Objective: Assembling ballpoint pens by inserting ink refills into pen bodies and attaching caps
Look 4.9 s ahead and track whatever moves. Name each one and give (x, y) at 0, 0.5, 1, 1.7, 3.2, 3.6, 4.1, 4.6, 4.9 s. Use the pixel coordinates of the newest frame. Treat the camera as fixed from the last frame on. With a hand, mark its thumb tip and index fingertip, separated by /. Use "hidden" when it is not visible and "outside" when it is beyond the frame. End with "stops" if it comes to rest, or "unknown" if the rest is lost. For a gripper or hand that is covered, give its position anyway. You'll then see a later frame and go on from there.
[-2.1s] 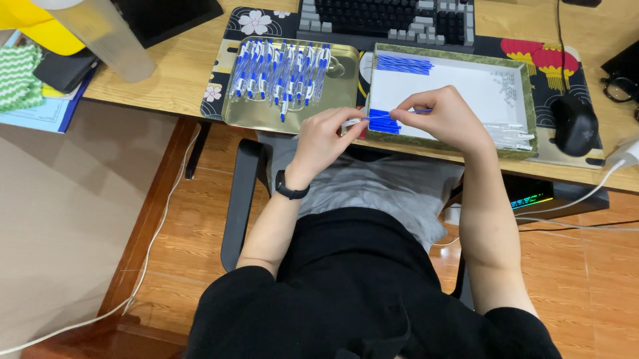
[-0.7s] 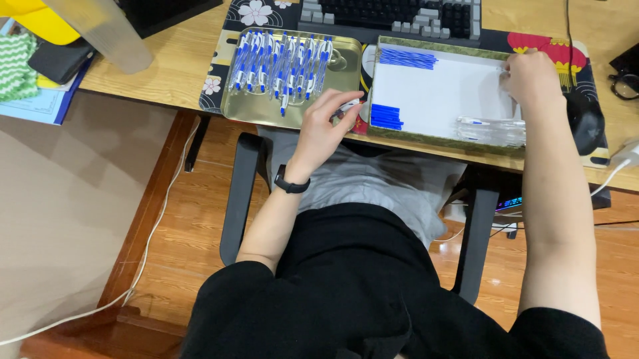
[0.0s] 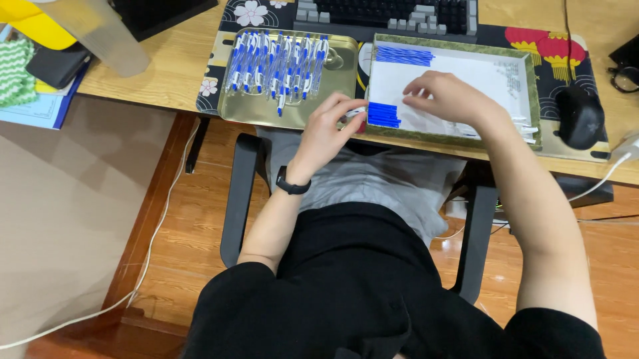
clear pen barrel with white clip: (351, 114) (346, 114) (347, 114) (365, 131) (375, 143) (379, 144) (382, 145) (386, 149) (394, 142)
blue pen plunger: hidden hidden (383, 93) (420, 123) (407, 143) (403, 146) (400, 146) (400, 150) (420, 143)
left hand: (364, 115)/(368, 103) (359, 115)/(364, 103) (360, 117)/(365, 105) (378, 135)/(384, 122) (393, 149)/(399, 139) (395, 149)/(402, 131) (391, 148)/(404, 126) (391, 152)/(408, 131) (391, 147)/(402, 134)
right hand: (404, 100)/(407, 95) (381, 102)/(382, 101) (387, 96)/(387, 91) (427, 119)/(428, 113) (413, 145)/(415, 139) (401, 150)/(400, 142) (400, 149)/(397, 139) (403, 151)/(400, 142) (416, 149)/(415, 139)

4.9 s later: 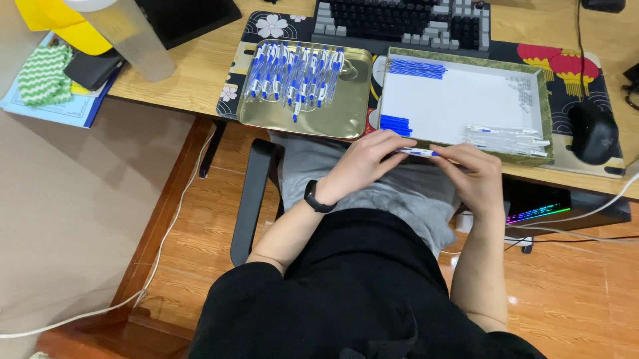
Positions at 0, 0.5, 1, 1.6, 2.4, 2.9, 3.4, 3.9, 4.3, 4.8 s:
left hand: (406, 156)/(418, 144) (406, 153)/(415, 148) (409, 157)/(417, 152) (409, 156)/(418, 152) (400, 153)/(414, 146) (407, 154)/(418, 149) (405, 155)/(416, 149) (409, 156)/(422, 128) (407, 156)/(422, 134) (405, 156)/(413, 152)
right hand: (430, 160)/(430, 149) (438, 154)/(413, 147) (436, 161)/(417, 155) (436, 159)/(415, 152) (461, 148)/(408, 143) (456, 142)/(410, 143) (462, 143)/(407, 138) (451, 141)/(409, 141) (445, 143)/(411, 142) (456, 142)/(408, 139)

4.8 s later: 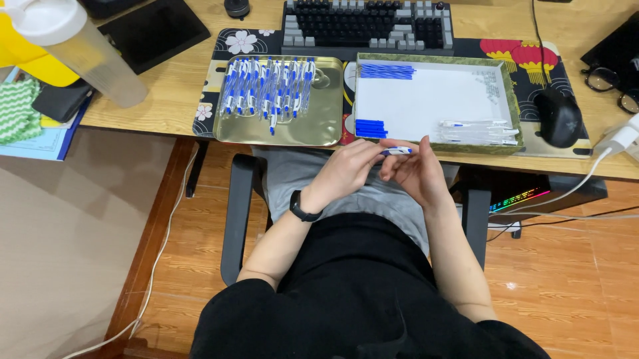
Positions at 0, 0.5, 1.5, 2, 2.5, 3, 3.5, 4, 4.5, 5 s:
clear pen barrel with white clip: (390, 152) (392, 152) (391, 152) (315, 94) hidden hidden hidden hidden hidden hidden
blue pen plunger: (409, 151) (412, 151) (409, 153) (333, 76) hidden hidden hidden hidden hidden hidden
clear pen barrel with white clip: hidden hidden hidden hidden hidden (466, 122) (466, 122) (467, 121) (467, 116) (444, 99)
left hand: (381, 157)/(388, 152) (384, 156)/(387, 153) (380, 157)/(388, 155) (318, 101)/(314, 95) (299, 71)/(291, 63) (345, 129)/(346, 121) (357, 137)/(363, 134) (359, 139)/(363, 136) (361, 142)/(367, 140) (368, 144)/(374, 134)
right hand: (429, 139)/(384, 140) (421, 141)/(384, 142) (425, 144)/(385, 143) (458, 134)/(422, 117) (461, 135)/(430, 128) (468, 105)/(465, 99) (471, 119)/(471, 122) (472, 119)/(471, 124) (475, 115)/(470, 120) (457, 100)/(451, 100)

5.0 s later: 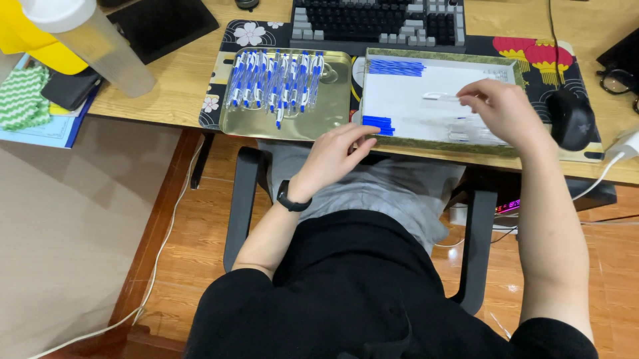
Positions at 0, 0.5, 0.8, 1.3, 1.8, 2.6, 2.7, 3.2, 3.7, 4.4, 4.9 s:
clear pen barrel with white clip: (451, 98) (381, 137) (366, 116) (360, 131) (356, 131) (357, 133) (355, 137) (356, 141) (356, 139) (355, 136) (352, 136)
small metal spring: hidden hidden hidden hidden hidden (411, 111) (397, 121) (378, 132) (376, 132) hidden hidden
left hand: (372, 141)/(378, 132) (381, 143)/(384, 126) (355, 116)/(358, 105) (353, 121)/(354, 104) (349, 119)/(346, 90) (369, 132)/(374, 121) (371, 136)/(374, 126) stops
right hand: (465, 99)/(459, 99) (397, 136)/(388, 132) (435, 92)/(433, 93) (488, 79)/(490, 82) (491, 80)/(489, 74) (415, 107)/(420, 92) (399, 120)/(404, 103) (378, 131)/(383, 117) (375, 131)/(383, 117) (374, 133)/(382, 119) (378, 129)/(382, 122)

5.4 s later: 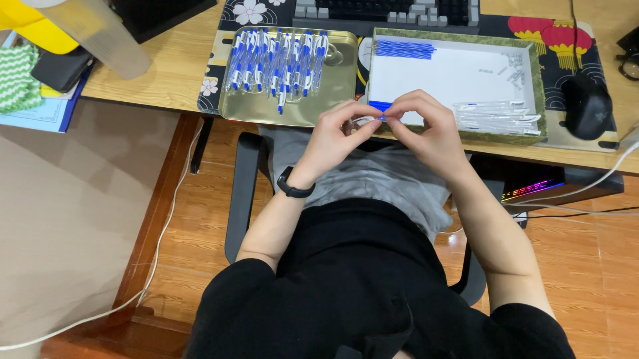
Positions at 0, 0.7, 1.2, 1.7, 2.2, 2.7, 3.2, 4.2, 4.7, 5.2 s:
clear pen barrel with white clip: (359, 121) (350, 108) (347, 110) (342, 108) (353, 116) (356, 121) (348, 107) (351, 109) (358, 116) (359, 120)
thin blue ink refill: hidden hidden hidden (401, 52) (408, 109) (408, 113) (373, 89) hidden hidden hidden
blue pen plunger: hidden hidden hidden hidden hidden hidden hidden (389, 84) (394, 95) (387, 107)
left hand: (378, 123)/(382, 113) (363, 112)/(366, 94) (361, 111)/(369, 98) (356, 107)/(365, 95) (370, 117)/(377, 107) (373, 123)/(379, 117) (364, 108)/(366, 94) (364, 108)/(370, 94) (373, 118)/(382, 106) (376, 120)/(382, 111)
right hand: (387, 118)/(386, 112) (429, 54)/(422, 56) (410, 49)/(410, 45) (410, 52)/(408, 48) (415, 111)/(405, 107) (416, 114)/(408, 110) (402, 109)/(404, 58) (392, 90)/(390, 79) (401, 88)/(403, 77) (393, 105)/(394, 94)

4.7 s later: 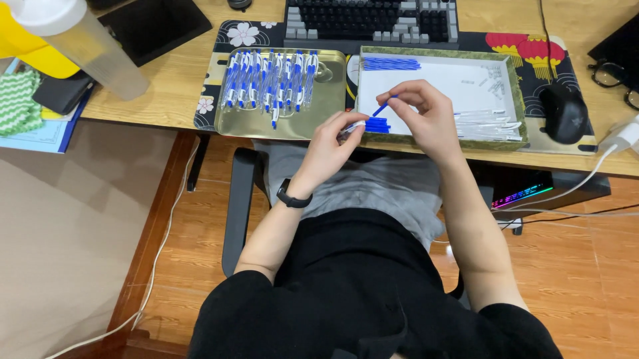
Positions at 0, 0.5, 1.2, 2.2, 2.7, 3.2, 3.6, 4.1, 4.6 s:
clear pen barrel with white clip: (348, 129) (350, 132) (348, 134) (348, 135) (348, 128) (332, 135) (329, 138) (332, 123) (329, 128)
blue pen plunger: (381, 108) (375, 118) (371, 125) hidden hidden (340, 99) stops
black computer mouse: (564, 114) (564, 114) (564, 114) (555, 104) (549, 104) stops
left hand: (363, 129)/(370, 119) (365, 132)/(371, 123) (369, 131)/(372, 121) (362, 134)/(370, 129) (359, 130)/(361, 102) (336, 109)/(346, 98) (339, 109)/(348, 101) (343, 112)/(330, 79) (339, 107)/(341, 92)
right hand: (387, 101)/(389, 91) (380, 117)/(381, 107) (377, 125)/(375, 119) (543, 108)/(572, 89) (543, 109)/(559, 90) (543, 109)/(560, 89) (544, 109)/(562, 89) (539, 107)/(557, 88) (540, 105)/(557, 88)

